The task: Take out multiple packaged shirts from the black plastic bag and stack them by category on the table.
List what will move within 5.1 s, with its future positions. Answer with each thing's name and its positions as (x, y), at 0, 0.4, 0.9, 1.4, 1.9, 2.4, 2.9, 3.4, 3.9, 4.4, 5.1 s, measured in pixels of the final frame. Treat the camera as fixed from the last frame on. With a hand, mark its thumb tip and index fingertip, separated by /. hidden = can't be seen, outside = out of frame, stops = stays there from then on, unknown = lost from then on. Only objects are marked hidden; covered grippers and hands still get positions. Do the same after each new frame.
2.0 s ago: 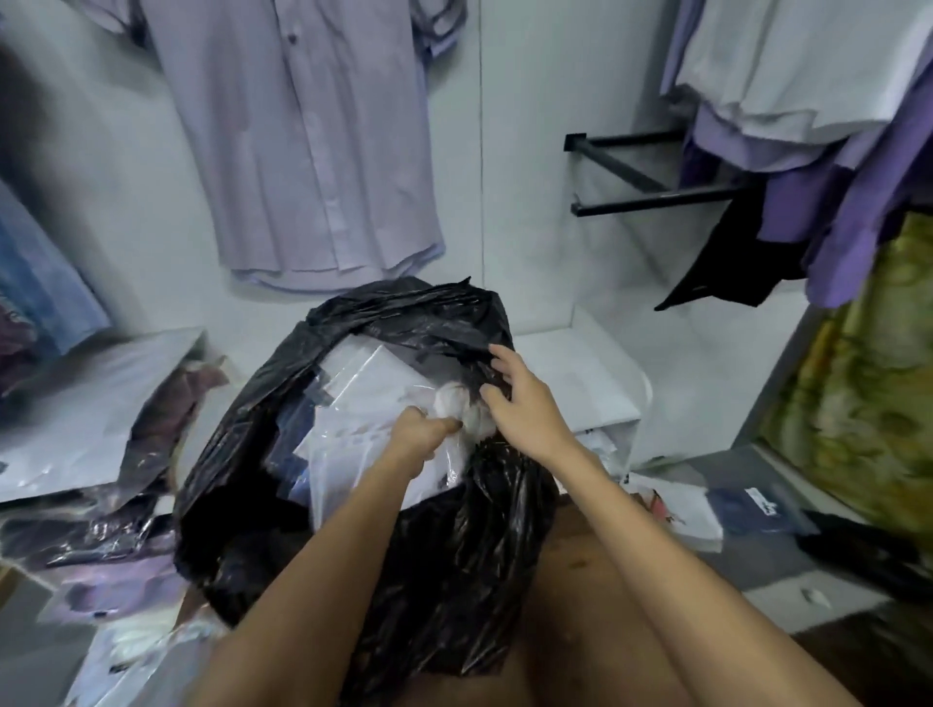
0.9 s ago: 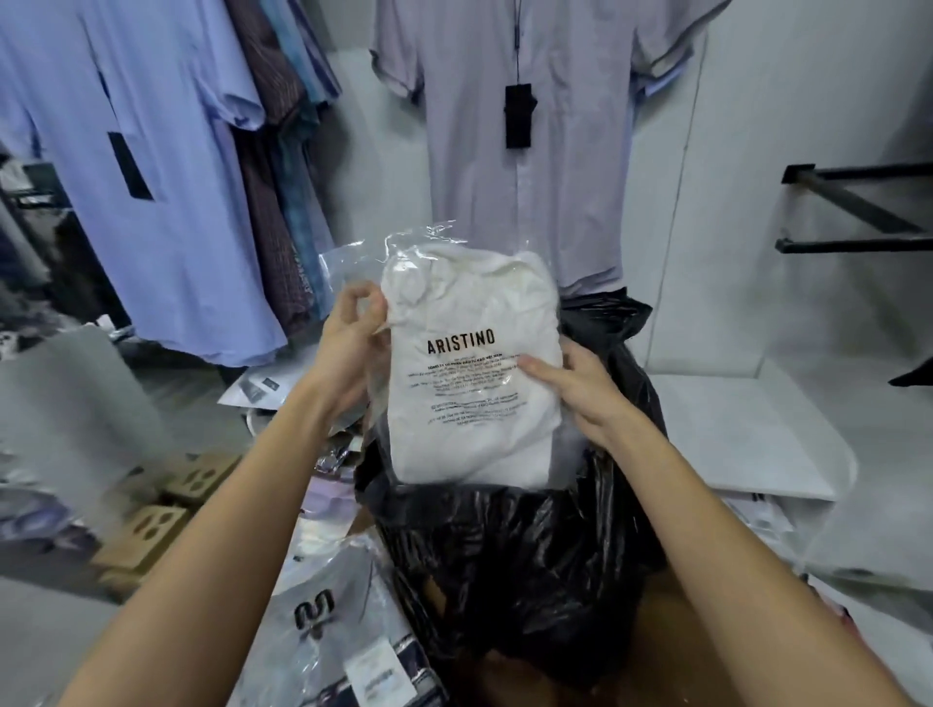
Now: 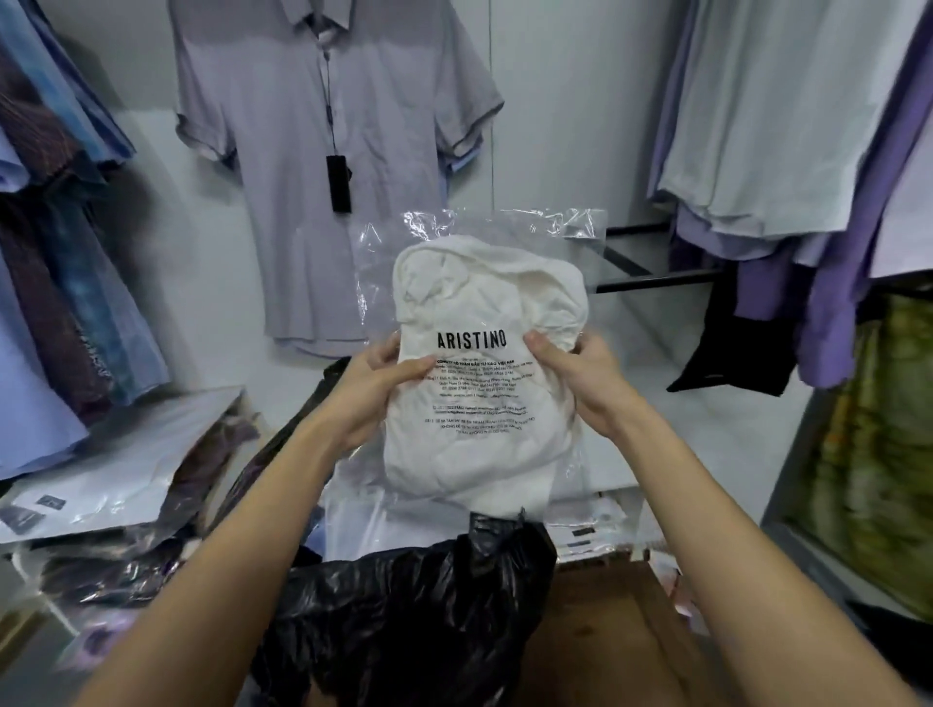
white Aristino packaged shirt: (481, 372) (549, 371) (631, 361) (667, 490) outside outside outside stops
packaged white shirt with yellow sticker: (379, 518) (379, 518) (379, 518) (379, 518) (379, 518) (379, 518) (379, 518) (379, 518) (407, 503) (342, 500) (335, 363)
left hand: (434, 366)/(437, 343) (519, 357)/(515, 333) (554, 352)/(526, 323) (617, 441)/(608, 439) (624, 677)/(598, 652) (631, 592)/(597, 556) (411, 453)/(402, 426) (373, 494)/(368, 484) (401, 512)/(396, 503) (328, 446)/(330, 448) (276, 407)/(275, 400)
right hand: (523, 337)/(528, 332) (575, 328)/(591, 322) (635, 344)/(622, 331) (657, 465)/(674, 444) (663, 683)/(685, 660) (647, 588)/(680, 567) (436, 441)/(442, 416) (393, 476)/(401, 448) (447, 500)/(452, 473) (364, 491)/(373, 460) (407, 312)/(400, 313)

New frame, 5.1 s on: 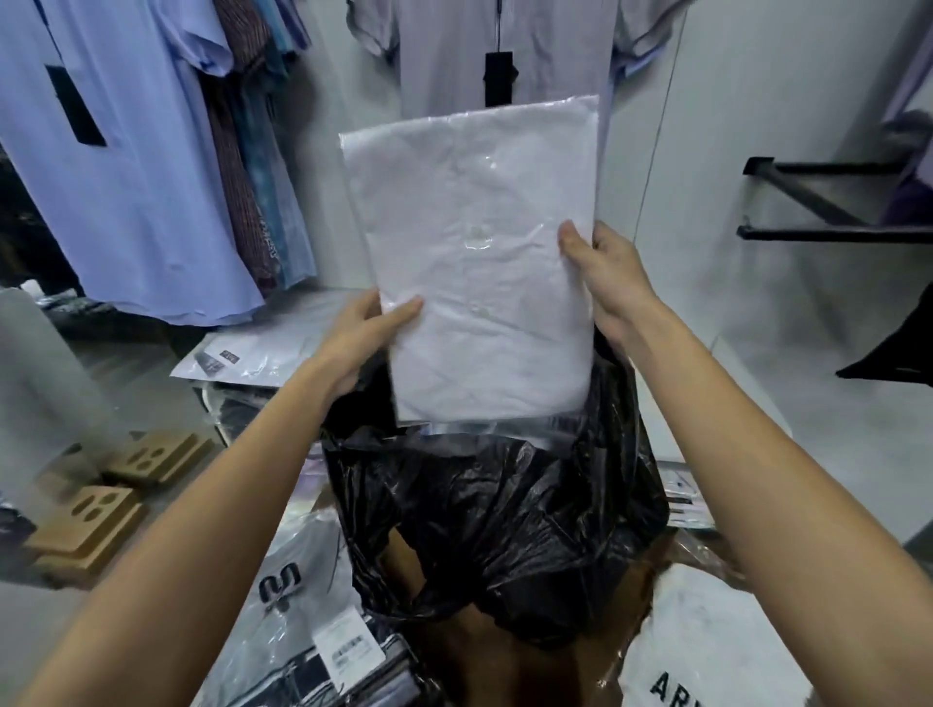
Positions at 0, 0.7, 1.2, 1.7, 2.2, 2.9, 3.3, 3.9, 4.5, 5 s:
packaged white shirt with yellow sticker: (481, 270) (527, 327) (565, 324) (564, 329) (624, 268) (644, 449) (656, 537) (615, 653) (585, 693) (569, 651)
left hand: (417, 306)/(415, 300) (519, 276)/(469, 256) (497, 188)/(483, 174) (502, 177)/(513, 127) (547, 154)/(498, 146) (595, 381)/(587, 361) (598, 510)/(598, 441) (555, 648)/(545, 589) (509, 628)/(491, 618) (471, 430)/(480, 409)
right hand: (559, 228)/(550, 230) (545, 245)/(563, 250) (643, 246)/(640, 266) (568, 301)/(582, 232) (664, 200)/(662, 184) (678, 444)/(690, 417) (691, 532)/(691, 507) (646, 641)/(654, 607) (608, 618)/(641, 579) (500, 437)/(497, 403)

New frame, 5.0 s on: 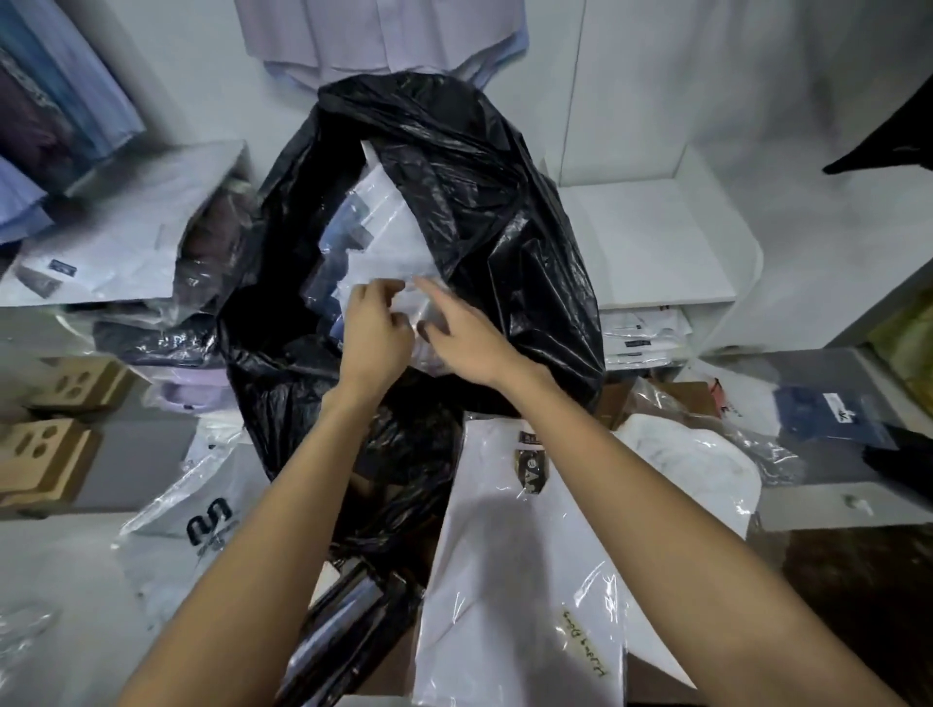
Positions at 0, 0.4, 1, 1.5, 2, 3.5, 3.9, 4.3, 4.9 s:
NH Fashion packaged shirt, black tag: (394, 299) (394, 299) (442, 298) (367, 288) (361, 350) (534, 584) (526, 588) (520, 544) (520, 544)
left hand: (389, 322)/(398, 292) (439, 314)/(429, 280) (447, 336)/(439, 300) (439, 242)/(399, 230) (339, 219)/(333, 248) (497, 540)/(461, 472) (510, 478)/(502, 448) (382, 336)/(357, 294) (388, 328)/(373, 317)
right hand: (428, 325)/(419, 280) (547, 285)/(571, 243) (506, 318)/(514, 297) (455, 226)/(444, 266) (434, 255)/(416, 217) (564, 552)/(616, 506) (532, 459)/(552, 415) (441, 348)/(449, 297) (405, 339)/(418, 308)

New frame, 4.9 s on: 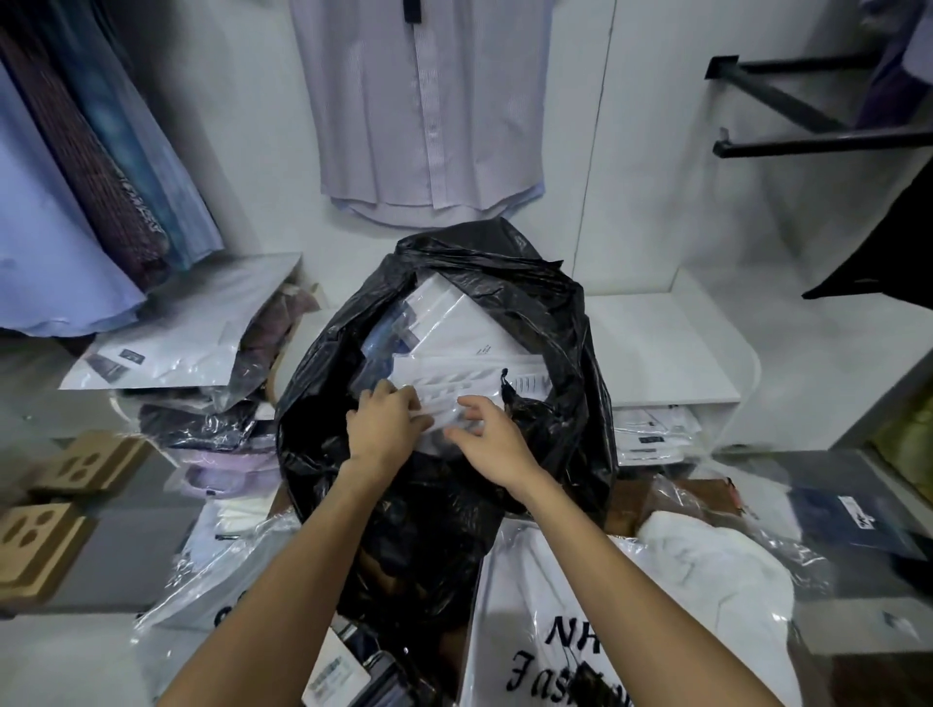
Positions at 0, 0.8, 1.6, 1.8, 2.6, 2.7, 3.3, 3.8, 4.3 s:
NH Fashion packaged shirt, black tag: (452, 401) (446, 399) (544, 414) (591, 498) (584, 686) (586, 689) (573, 639) stops
NH Fashion packaged white shirt: hidden hidden hidden hidden (465, 423) (465, 423) (465, 423) (466, 400) (418, 352)
left hand: (428, 418)/(414, 408) (402, 364)/(411, 394) (490, 421)/(478, 366) (537, 490)/(532, 432) (528, 633)/(495, 562) (537, 620)/(509, 558) (434, 416)/(443, 394) (490, 420)/(471, 406) (375, 338)/(366, 355)
right hand: (447, 429)/(457, 401) (464, 378)/(454, 374) (591, 408)/(601, 378) (633, 484)/(642, 449) (614, 653)/(657, 597) (613, 624)/(658, 567) (485, 430)/(490, 391) (494, 435)/(505, 403) (447, 387)/(467, 366)

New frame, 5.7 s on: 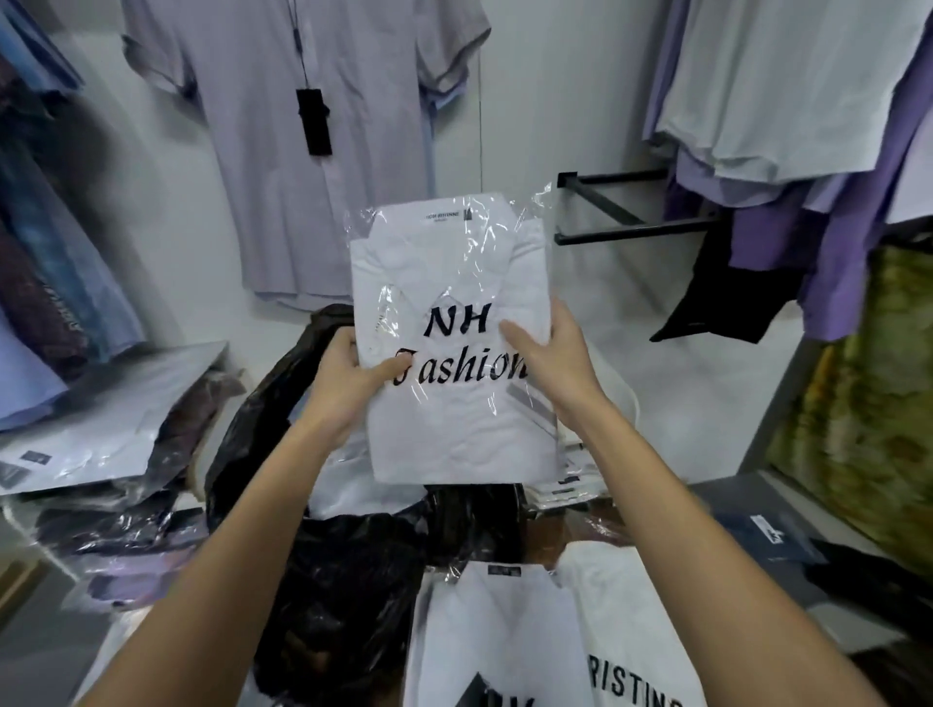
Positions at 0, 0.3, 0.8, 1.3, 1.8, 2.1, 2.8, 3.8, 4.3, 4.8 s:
NH Fashion packaged white shirt: (455, 343) (500, 526) outside (498, 681) (498, 681) (498, 681) (498, 681) (498, 681) hidden hidden
NH Fashion packaged white collared shirt: hidden (363, 472) (363, 472) (363, 472) (363, 472) (367, 461) (282, 399) (437, 373) (505, 665) (501, 696)
left hand: (409, 362)/(379, 343) (460, 518)/(436, 492) (471, 691)/(443, 667) (434, 541)/(422, 518) (376, 471)/(371, 444) (415, 463)/(396, 460) (244, 396)/(214, 413) (393, 389)/(385, 361) (475, 642)/(459, 611) (472, 613)/(442, 568)
right hand: (502, 323)/(518, 304) (530, 503)/(554, 476) (548, 669)/(567, 653) (484, 531)/(504, 500) (409, 464)/(409, 439) (430, 462)/(434, 439) (290, 404)/(317, 383) (472, 359)/(496, 337) (532, 630)/(558, 588) (519, 599)/(561, 555)

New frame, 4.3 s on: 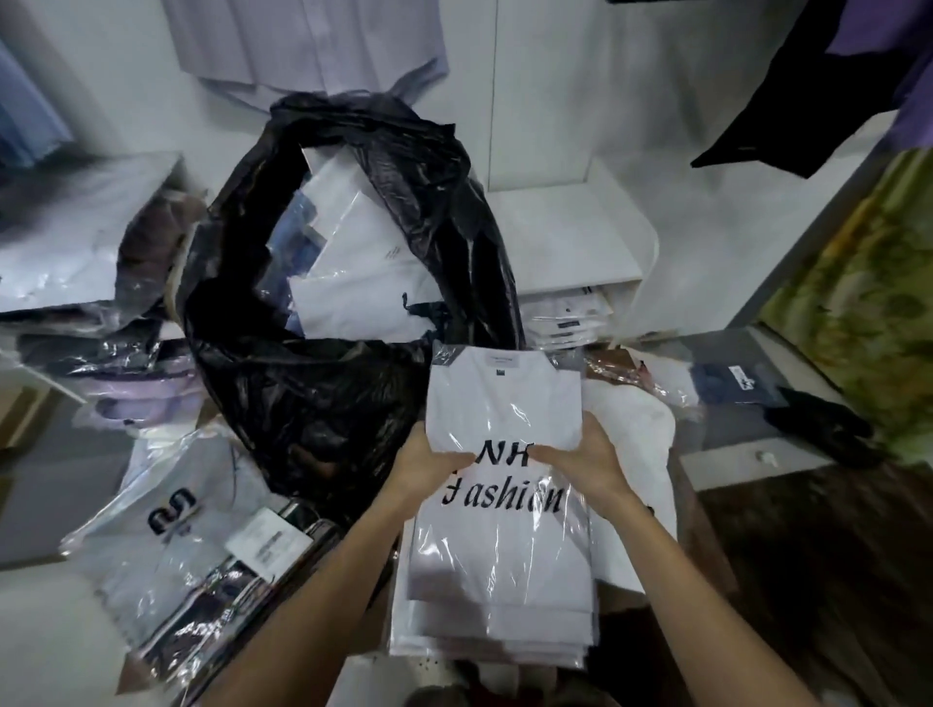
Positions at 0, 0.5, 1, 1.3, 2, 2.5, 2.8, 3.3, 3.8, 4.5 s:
NH Fashion packaged white collared shirt: (503, 478) (498, 501) (496, 491) (496, 491) (496, 491) (496, 491) (496, 491) (496, 491) hidden hidden
NH Fashion packaged shirt, black tag: (357, 303) (357, 303) (357, 303) (357, 303) (285, 231) (277, 157) (405, 146) (514, 195) (504, 481) (499, 505)
left hand: (475, 460)/(460, 435) (473, 436)/(443, 398) (337, 295)/(362, 271) (387, 292)/(375, 253) (226, 226)/(217, 225) (243, 189)/(203, 208) (435, 258)/(427, 209) (453, 193)/(451, 171) (469, 466)/(450, 452) (426, 389)/(420, 365)
right hand: (530, 452)/(556, 418) (518, 427)/(562, 390) (374, 308)/(392, 272) (394, 297)/(419, 263) (346, 274)/(363, 246) (250, 172)/(293, 152) (413, 153)/(411, 140) (578, 164)/(591, 156) (530, 450)/(553, 422) (482, 399)/(498, 356)

